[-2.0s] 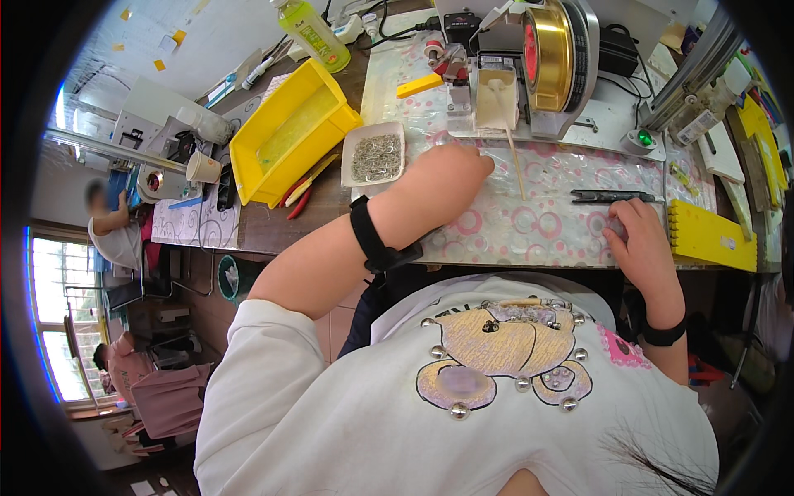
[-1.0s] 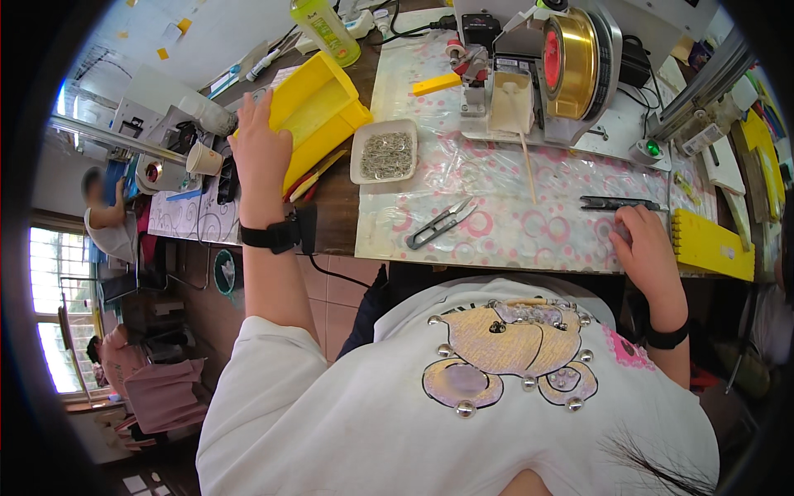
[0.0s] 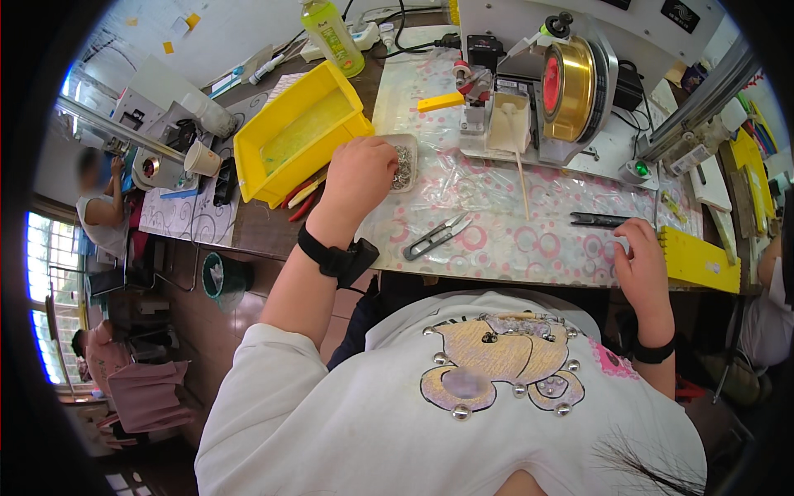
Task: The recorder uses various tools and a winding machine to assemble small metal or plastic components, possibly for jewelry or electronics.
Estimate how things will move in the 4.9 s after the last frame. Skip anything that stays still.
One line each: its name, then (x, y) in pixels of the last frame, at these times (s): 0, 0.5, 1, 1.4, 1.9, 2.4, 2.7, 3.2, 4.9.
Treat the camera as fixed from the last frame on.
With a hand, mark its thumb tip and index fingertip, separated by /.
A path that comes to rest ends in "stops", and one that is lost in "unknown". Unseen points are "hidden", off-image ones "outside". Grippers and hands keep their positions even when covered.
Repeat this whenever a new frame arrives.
left hand: (392, 165)/(390, 164) (387, 166)/(388, 158) (383, 158)/(382, 157) (366, 137)/(364, 135) (369, 133)/(370, 128) (367, 136)/(365, 123) (346, 138)/(347, 123) (330, 124)/(335, 112) (361, 121)/(349, 83)
right hand: (618, 249)/(620, 236) (619, 252)/(621, 238) (623, 254)/(626, 238) (639, 231)/(639, 214) (553, 216)/(550, 200) (601, 204)/(597, 186) (730, 239)/(726, 222) (773, 251)/(773, 239) (700, 12)/outside

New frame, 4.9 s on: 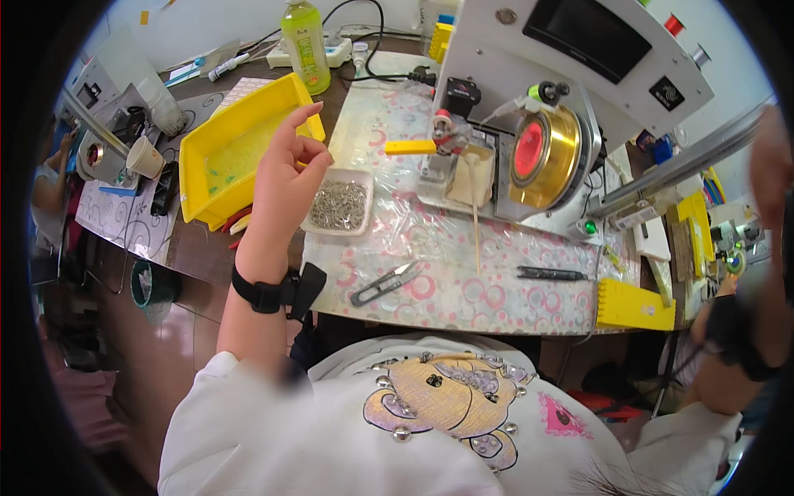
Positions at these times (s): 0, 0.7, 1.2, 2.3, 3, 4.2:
small metal swivel clip: hidden (337, 148) (329, 151) (454, 192) hidden (466, 122)
thin clear line: hidden (334, 146) (335, 140) (454, 196) hidden hidden
left hand: (324, 154)/(319, 109) (326, 152)/(335, 119) (316, 146)/(329, 120) (441, 198)/(437, 185) (544, 235)/(530, 216) (460, 115)/(458, 106)
right hand: (720, 163)/(698, 107) (346, 148)/(338, 139) (344, 147)/(350, 143) (452, 194)/(458, 204) (550, 216)/(549, 232) (474, 149)/(463, 152)

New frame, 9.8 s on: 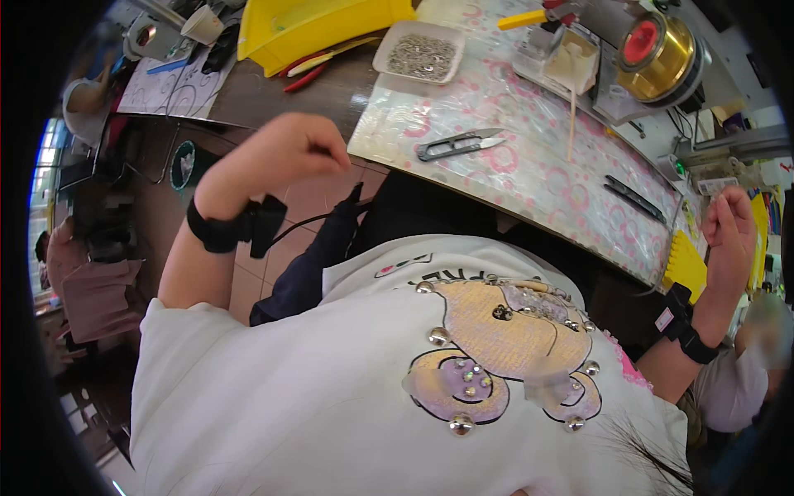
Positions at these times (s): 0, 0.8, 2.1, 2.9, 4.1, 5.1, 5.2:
thin clear line: hidden hidden hidden hidden (695, 211) (722, 215) (709, 207)
left hand: (335, 165)/(338, 160) outside outside (560, 25)/(571, 12) (711, 201)/(709, 204) (685, 195)/(683, 185) (683, 184)/(684, 177)
right hand: (719, 198)/(718, 196) (708, 200)/(707, 199) (730, 203)/(738, 202) unknown

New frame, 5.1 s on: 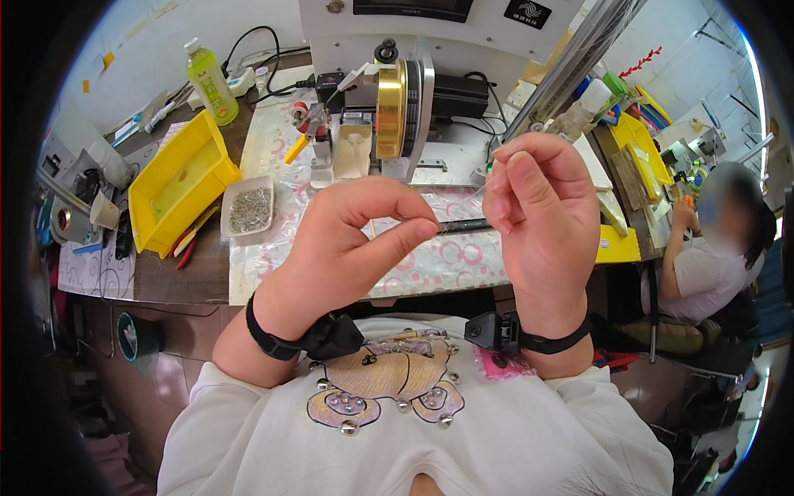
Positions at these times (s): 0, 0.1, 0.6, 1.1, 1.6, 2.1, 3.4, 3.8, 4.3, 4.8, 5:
thin clear line: (457, 226) (435, 231) (430, 231) hidden hidden hidden hidden hidden hidden hidden hidden
left hand: (422, 232)/(424, 222) (414, 227)/(417, 218) (412, 224)/(413, 220) (341, 387)/(340, 386) (119, 394)/(121, 393) (381, 223)/(386, 214) (332, 155)/(331, 171) (333, 175)/(332, 161) (350, 131)/(366, 149) (298, 115)/(299, 137) (289, 106)/(288, 126)
right hand: (517, 161)/(506, 150) (524, 160)/(513, 147) (542, 152)/(526, 147) (451, 291)/(454, 168) (586, 189)/(580, 183) (414, 224)/(401, 177) (540, 134)/(536, 140) (450, 120)/(451, 126) (441, 120)/(442, 126) (437, 132)/(438, 137) (430, 127)/(425, 127)

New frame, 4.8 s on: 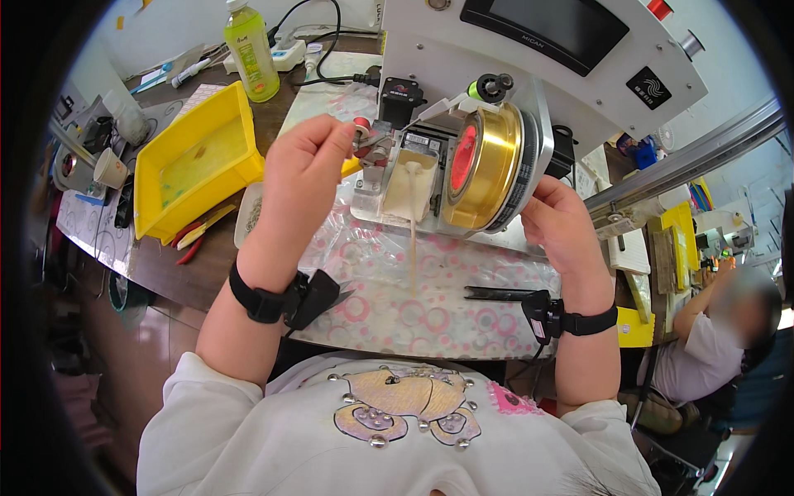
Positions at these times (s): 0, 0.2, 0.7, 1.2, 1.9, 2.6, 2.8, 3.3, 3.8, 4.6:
left hand: (353, 131)/(349, 159) (344, 113)/(336, 137) (355, 124)/(351, 150) (313, 124)/(322, 134) (303, 125)/(319, 129) (330, 126)/(315, 152) (325, 111)/(315, 112) (354, 79)/(353, 81) (408, 121)/(407, 129) (390, 116)/(390, 111)
right hand: (512, 193)/(511, 197) (507, 186)/(499, 182) (509, 181)/(502, 178) (614, 221)/(613, 224) (605, 219)/(606, 223) (618, 392)/(627, 386) (633, 351)/(652, 319) (488, 102)/(507, 73) (477, 79)/(502, 85) (465, 81)/(498, 72)

